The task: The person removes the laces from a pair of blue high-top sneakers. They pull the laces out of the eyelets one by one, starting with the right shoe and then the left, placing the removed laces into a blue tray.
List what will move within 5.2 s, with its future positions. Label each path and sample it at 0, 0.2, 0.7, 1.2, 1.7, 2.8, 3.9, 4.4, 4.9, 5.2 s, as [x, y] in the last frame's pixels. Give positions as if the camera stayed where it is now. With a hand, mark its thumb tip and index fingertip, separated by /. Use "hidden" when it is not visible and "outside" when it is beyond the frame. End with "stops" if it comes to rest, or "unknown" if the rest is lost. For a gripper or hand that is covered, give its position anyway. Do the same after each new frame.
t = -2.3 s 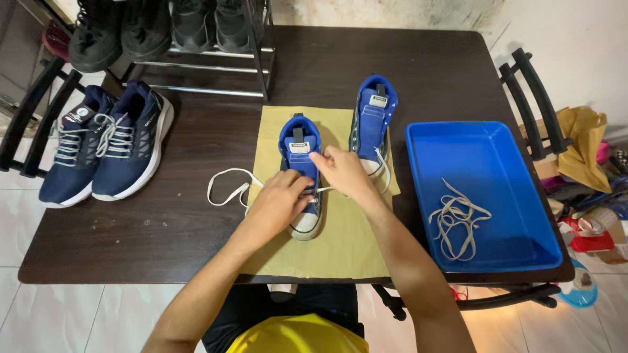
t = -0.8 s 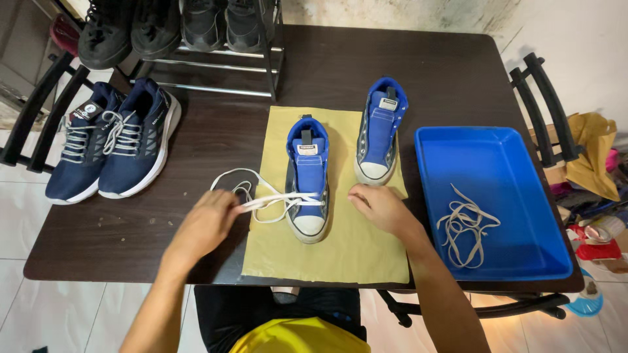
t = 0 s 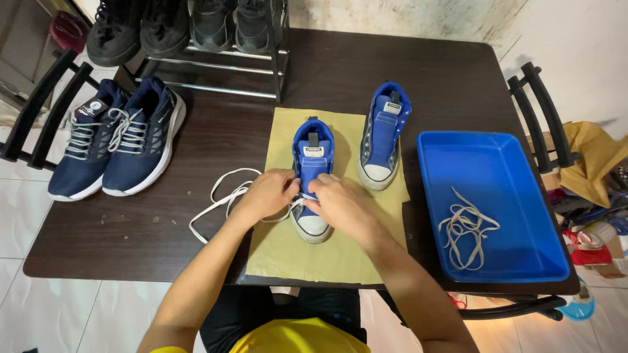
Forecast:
white shoelace: [257, 201] [265, 204] [282, 206] [278, 210] [279, 198] [237, 199] [294, 205] [308, 205] [318, 204] [312, 205]
left hand: [300, 181]/[292, 184] [296, 180]/[298, 184] [297, 181]/[290, 188] [297, 183]/[296, 185] [265, 158]/[254, 161] [297, 177]/[292, 181] [297, 175]/[293, 180] [301, 177]/[288, 179] [320, 217]/[314, 211] [304, 238]/[296, 232]
right hand: [306, 202]/[314, 195] [303, 197]/[313, 192] [349, 197]/[355, 197] [308, 198]/[304, 185] [354, 189]/[354, 187] [309, 199]/[305, 189] [341, 184]/[339, 180] [405, 173]/[411, 166] [318, 171]/[334, 182] [322, 171]/[334, 181]

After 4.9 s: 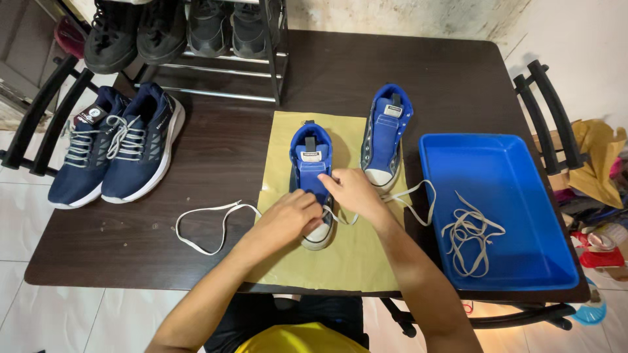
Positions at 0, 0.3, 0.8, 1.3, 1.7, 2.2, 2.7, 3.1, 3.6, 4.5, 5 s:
white shoelace: [319, 212] [313, 213] [265, 214] [297, 181] [289, 206] [297, 220] [306, 229] [317, 235] [322, 237] [317, 235] [331, 238]
left hand: [322, 225]/[315, 219] [305, 247]/[297, 240] [333, 215]/[333, 204] [268, 160]/[261, 141] [337, 222]/[328, 216] [281, 251]/[277, 248] [319, 218]/[327, 207] [329, 229]/[335, 226] [313, 205]/[331, 184] [311, 205]/[319, 191] [292, 225]/[286, 216]
right hand: [320, 177]/[336, 189] [324, 178]/[336, 187] [343, 217]/[352, 222] [372, 183]/[358, 149] [331, 191]/[343, 195] [325, 193]/[331, 191] [334, 236]/[331, 232] [341, 217]/[337, 202] [335, 223]/[331, 221] [352, 203]/[346, 204] [378, 210]/[384, 191]

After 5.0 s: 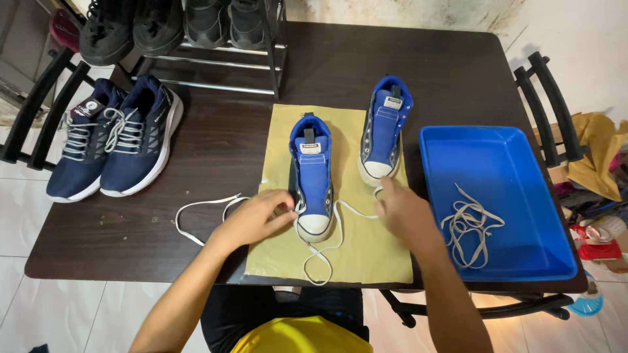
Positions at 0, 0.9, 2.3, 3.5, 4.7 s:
white shoelace: [332, 230] [310, 212] [345, 224] [364, 221] [372, 220]
left hand: [293, 217]/[287, 209] [299, 210]/[299, 209] [273, 188]/[279, 189] [297, 192]/[299, 186] [287, 150]/[299, 137]
right hand: [379, 203]/[385, 183] [345, 196]/[337, 198] [313, 205]/[315, 200] [335, 190]/[334, 182] [371, 102]/[380, 88]

